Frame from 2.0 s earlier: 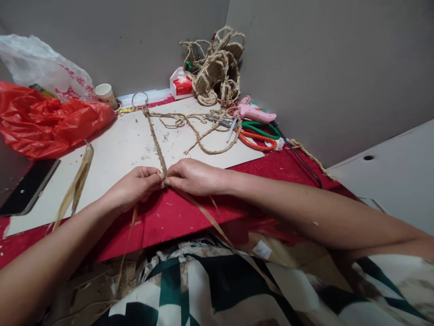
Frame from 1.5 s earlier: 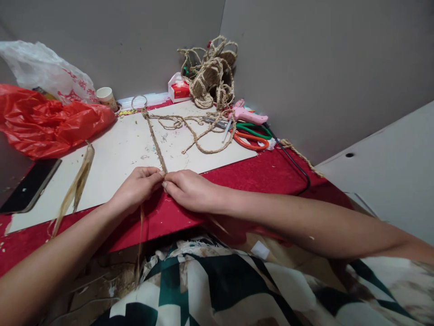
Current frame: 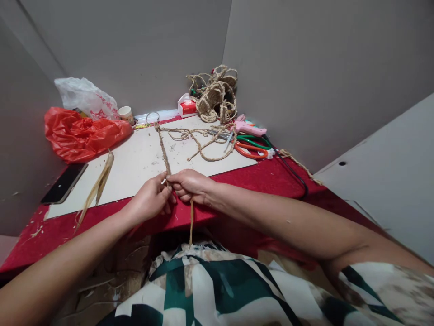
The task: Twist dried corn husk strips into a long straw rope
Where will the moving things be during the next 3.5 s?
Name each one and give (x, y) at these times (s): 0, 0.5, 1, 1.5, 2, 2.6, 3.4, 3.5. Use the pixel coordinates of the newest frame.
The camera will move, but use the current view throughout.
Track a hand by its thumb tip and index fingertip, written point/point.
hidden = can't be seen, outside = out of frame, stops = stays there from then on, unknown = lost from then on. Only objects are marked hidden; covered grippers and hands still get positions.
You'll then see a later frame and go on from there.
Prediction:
left hand: (177, 189)/(178, 180) (172, 174)/(171, 176) (178, 178)/(174, 186) (181, 175)/(172, 186) (178, 178)/(174, 187) (174, 183)/(170, 189) (101, 176)/(98, 177) (96, 175)/(91, 173)
right hand: (167, 180)/(178, 183) (171, 182)/(171, 184) (177, 181)/(181, 190) (179, 189)/(179, 195) (170, 171)/(177, 183) (162, 180)/(177, 183) (164, 176)/(178, 181) (164, 177)/(177, 181)

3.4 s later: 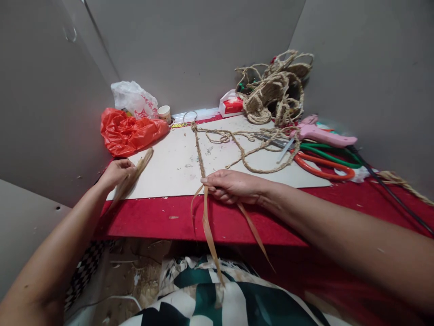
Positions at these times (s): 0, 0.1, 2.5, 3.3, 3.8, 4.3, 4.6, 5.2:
flat tan corn husk strip: (123, 185) (125, 181) (205, 222) (188, 207) (175, 218) (161, 209) (168, 219) (166, 223)
left hand: (138, 171)/(135, 171) (134, 170)/(130, 167) (158, 167)/(154, 166) (193, 174)/(189, 176) (202, 186)/(198, 187) (207, 187)/(204, 189) (199, 187)/(203, 193) (197, 190)/(201, 197)
right hand: (198, 182)/(214, 190) (198, 183)/(213, 190) (199, 185)/(207, 193) (197, 179)/(199, 189) (196, 181)/(201, 195) (197, 180)/(204, 194) (194, 186)/(205, 195) (194, 193)/(210, 200)

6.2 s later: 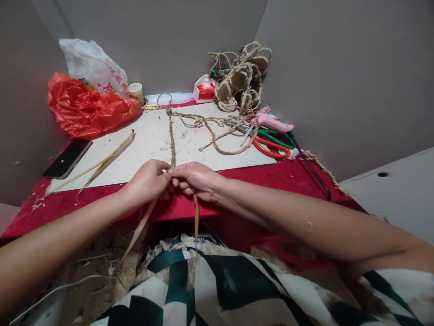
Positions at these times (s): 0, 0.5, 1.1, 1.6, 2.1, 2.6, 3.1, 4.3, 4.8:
flat tan corn husk strip: (141, 226) (176, 227) (190, 221) (201, 208) (210, 229) (175, 210) (169, 210) hidden hidden
left hand: (170, 179)/(176, 182) (178, 186)/(182, 182) (180, 174)/(180, 181) (180, 173)/(179, 180) (186, 174)/(177, 181) (185, 171)/(182, 177) (182, 177)/(186, 184) (183, 175)/(180, 183) (188, 176)/(185, 185)
right hand: (168, 174)/(173, 179) (176, 178)/(180, 180) (181, 176)/(184, 180) (188, 176)/(192, 184) (185, 181)/(185, 192) (187, 167)/(191, 178) (176, 172)/(188, 181) (186, 180)/(187, 187) (192, 177)/(199, 189)

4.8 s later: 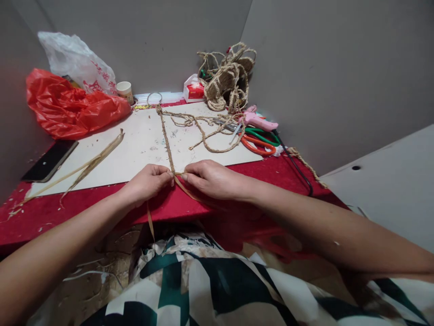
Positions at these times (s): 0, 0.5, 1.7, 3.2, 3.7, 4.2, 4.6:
left hand: (176, 175)/(174, 185) (178, 179)/(175, 187) (172, 208)/(171, 206) (183, 181)/(176, 189) (182, 181)/(184, 188) (179, 196)/(179, 198) (169, 176)/(170, 182)
right hand: (181, 177)/(188, 189) (181, 216)/(185, 217) (170, 178)/(171, 187) (184, 210)/(188, 213) (170, 178)/(183, 188) (171, 178)/(182, 190) (174, 183)/(176, 190)

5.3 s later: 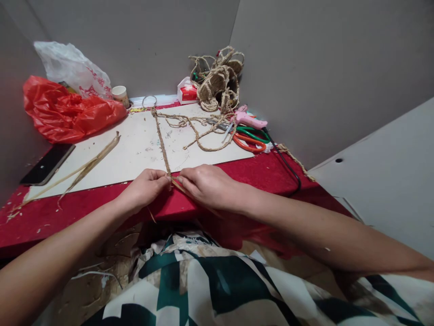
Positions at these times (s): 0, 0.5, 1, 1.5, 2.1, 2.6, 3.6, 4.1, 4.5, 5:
braided straw rope: (162, 144) (160, 146) (160, 143) (159, 144) (158, 139) (153, 127) (156, 123) (153, 107) (138, 127) (141, 130)
left hand: (175, 179)/(173, 189) (176, 180)/(172, 188) (174, 180)/(176, 191) (166, 202)/(168, 197) (177, 172)/(176, 186) (170, 156)/(174, 158) (148, 138)/(152, 148) (130, 124)/(133, 133) (132, 125)/(136, 133) (137, 131)/(142, 140)
right hand: (179, 180)/(183, 187) (176, 203)/(183, 207) (167, 178)/(180, 188) (167, 181)/(176, 190) (167, 178)/(171, 183) (161, 166)/(168, 176) (151, 112)/(153, 112) (148, 82)/(159, 77) (143, 152)/(142, 148) (141, 157)/(144, 151)

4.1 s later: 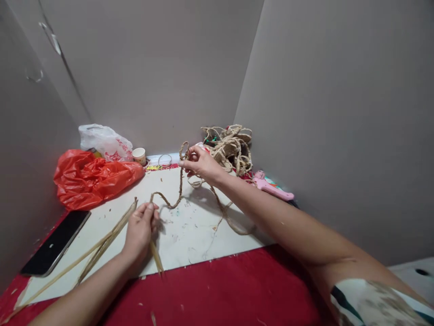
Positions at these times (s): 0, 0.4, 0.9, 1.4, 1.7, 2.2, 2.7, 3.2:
braided straw rope: (181, 186) (167, 210) (170, 213) (173, 222) (171, 230) (172, 232) (169, 229) (166, 219)
left hand: (157, 204)/(158, 210) (162, 209)/(163, 215) (166, 217)/(169, 223) (166, 225)/(170, 227) (165, 228)/(169, 229) (170, 238)/(174, 236) (161, 231)/(166, 227) (157, 219)/(161, 219)
right hand: (178, 165)/(187, 158) (172, 242)/(171, 236) (169, 249)/(172, 239) (176, 258)/(173, 254) (177, 258)/(174, 251) (177, 265)/(176, 262) (177, 235)/(178, 231) (170, 228)/(176, 227)

